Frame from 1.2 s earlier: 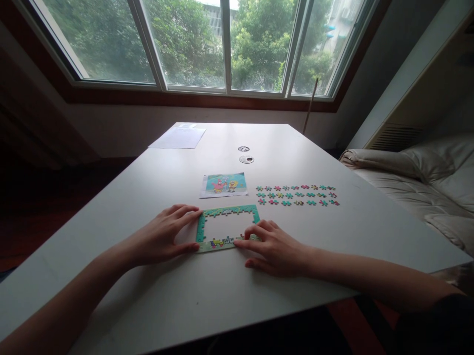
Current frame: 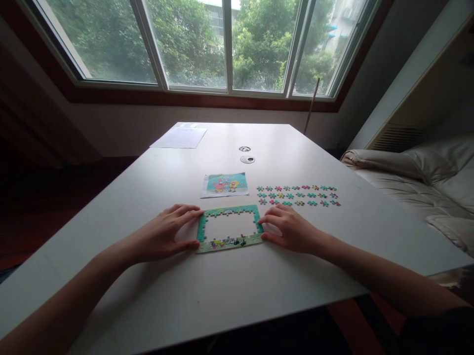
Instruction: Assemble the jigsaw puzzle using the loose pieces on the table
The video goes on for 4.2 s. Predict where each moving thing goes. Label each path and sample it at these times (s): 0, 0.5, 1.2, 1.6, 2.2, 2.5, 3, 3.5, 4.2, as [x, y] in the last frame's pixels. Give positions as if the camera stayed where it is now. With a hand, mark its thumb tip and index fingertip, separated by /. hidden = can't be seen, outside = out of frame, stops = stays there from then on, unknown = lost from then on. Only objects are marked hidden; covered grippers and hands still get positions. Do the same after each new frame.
left hand: [197, 242]/[206, 213] [203, 213]/[208, 207] [199, 214]/[212, 215] stops
right hand: [262, 236]/[259, 226] [262, 236]/[260, 227] [262, 237]/[260, 226] [262, 237]/[260, 226] [298, 191]/[295, 190] [310, 185]/[309, 186] [337, 183]/[335, 182] [337, 195]/[335, 194] [335, 197]/[332, 195]

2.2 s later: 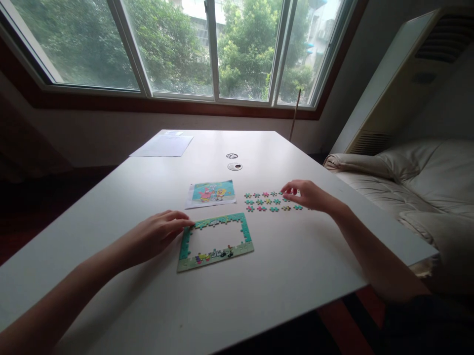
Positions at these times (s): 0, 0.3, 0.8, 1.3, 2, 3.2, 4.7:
left hand: [184, 228]/[198, 226] [184, 228]/[198, 225] [183, 230]/[197, 225] [183, 231]/[197, 225] [184, 231]/[196, 225] [177, 229]/[188, 235] [180, 231]/[188, 235]
right hand: [284, 197]/[282, 196] [295, 190]/[294, 191] [320, 187]/[318, 186] [321, 199]/[319, 198] [319, 201]/[316, 199] [321, 193]/[320, 193] [309, 189]/[310, 189]

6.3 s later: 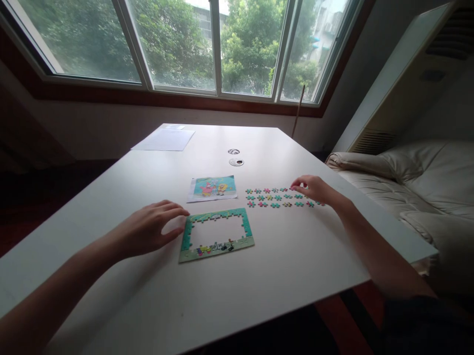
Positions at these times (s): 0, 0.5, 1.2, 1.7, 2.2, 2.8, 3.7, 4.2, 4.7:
left hand: [185, 230]/[190, 218] [187, 246]/[192, 214] stops
right hand: [294, 188]/[292, 190] [257, 245]/[246, 241] [257, 244]/[250, 240] [255, 244]/[248, 240] [256, 243]/[249, 239] [255, 242]/[248, 239] [253, 248]/[244, 244] [251, 249]/[245, 246] [248, 255]/[241, 251]

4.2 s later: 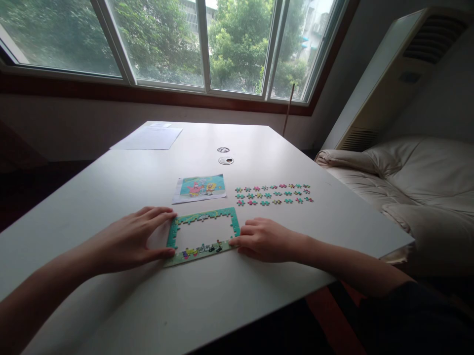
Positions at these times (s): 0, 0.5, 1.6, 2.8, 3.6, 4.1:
pale blue-green jigsaw piece: [265, 187] [265, 187] hidden [266, 187] [212, 225] [207, 222]
left hand: [170, 249]/[177, 215] [170, 249]/[178, 215] [169, 241]/[178, 219] [171, 240]/[178, 220] [207, 230]/[207, 233] [206, 225]/[203, 232]
right hand: [239, 250]/[233, 246] [236, 256]/[229, 252] [254, 189]/[251, 189] [267, 189]/[266, 187] [215, 228]/[216, 221] [216, 223]/[217, 221]

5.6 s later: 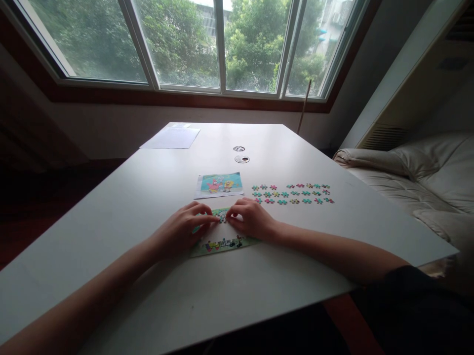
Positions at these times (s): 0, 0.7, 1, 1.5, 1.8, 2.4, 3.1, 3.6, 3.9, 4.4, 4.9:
teal jigsaw piece: [295, 193] [295, 193] [295, 193] [295, 193] [295, 193] [295, 193] [295, 193] [295, 192] [296, 191] [263, 204] [238, 220]
left hand: [211, 223]/[223, 222] [211, 223]/[223, 223] [205, 221]/[215, 216] [199, 219]/[204, 216] [199, 221]/[203, 216] [198, 220]/[202, 216] [199, 221]/[201, 216] [200, 221]/[201, 216] [199, 221]/[201, 216] [218, 220]/[222, 224] [237, 220]/[235, 225]
right hand: [229, 218]/[228, 220] [239, 217]/[235, 218] [257, 223]/[252, 217] [258, 237]/[253, 218] [258, 238]/[253, 219] [261, 231]/[255, 217] [300, 194]/[297, 194] [299, 193]/[296, 192] [300, 193]/[298, 192] [267, 203]/[263, 202] [238, 216]/[235, 212]

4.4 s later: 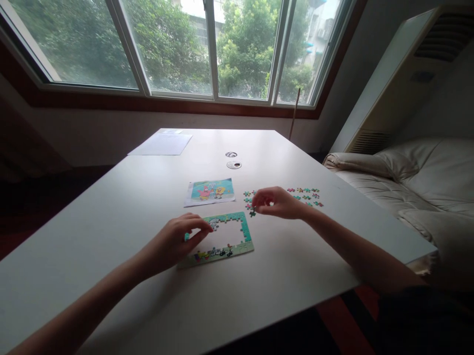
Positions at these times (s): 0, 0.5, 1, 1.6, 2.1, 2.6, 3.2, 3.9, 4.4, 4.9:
teal jigsaw piece: [253, 212] [228, 229] [224, 220] [222, 227] [223, 227] [219, 228] stops
left hand: [208, 230]/[212, 233] [227, 229]/[226, 233] [223, 223]/[222, 229] [202, 226]/[206, 224] [202, 230]/[213, 231] [202, 230]/[214, 230] [203, 231]/[214, 231] [201, 231]/[214, 231] [202, 232]/[211, 232] [194, 228]/[201, 228]
right hand: [258, 210]/[254, 208] [228, 224]/[225, 220] [228, 226]/[225, 216] [227, 227]/[227, 221] [227, 228]/[227, 223] [223, 229]/[223, 224] [219, 228]/[219, 226] [225, 225]/[222, 227] [227, 224]/[225, 226] [247, 236]/[244, 236]

